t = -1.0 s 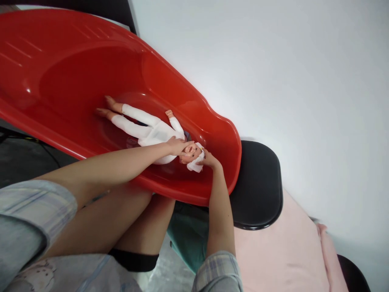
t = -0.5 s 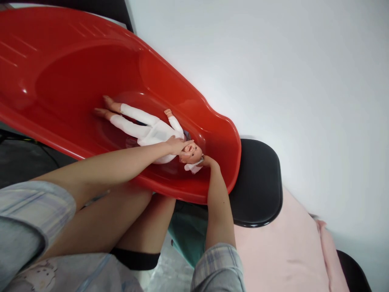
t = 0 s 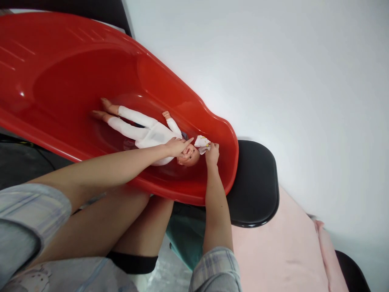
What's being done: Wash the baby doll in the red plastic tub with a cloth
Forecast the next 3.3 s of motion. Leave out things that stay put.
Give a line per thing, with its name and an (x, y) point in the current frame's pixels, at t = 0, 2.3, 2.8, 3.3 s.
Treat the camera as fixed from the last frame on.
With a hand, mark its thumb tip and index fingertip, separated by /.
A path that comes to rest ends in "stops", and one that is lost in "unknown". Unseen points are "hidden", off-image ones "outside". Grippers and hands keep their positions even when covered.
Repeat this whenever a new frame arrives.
small white washcloth: (202, 144) hidden (174, 159) hidden
right hand: (209, 150)/(207, 144) (181, 162)/(193, 140) stops

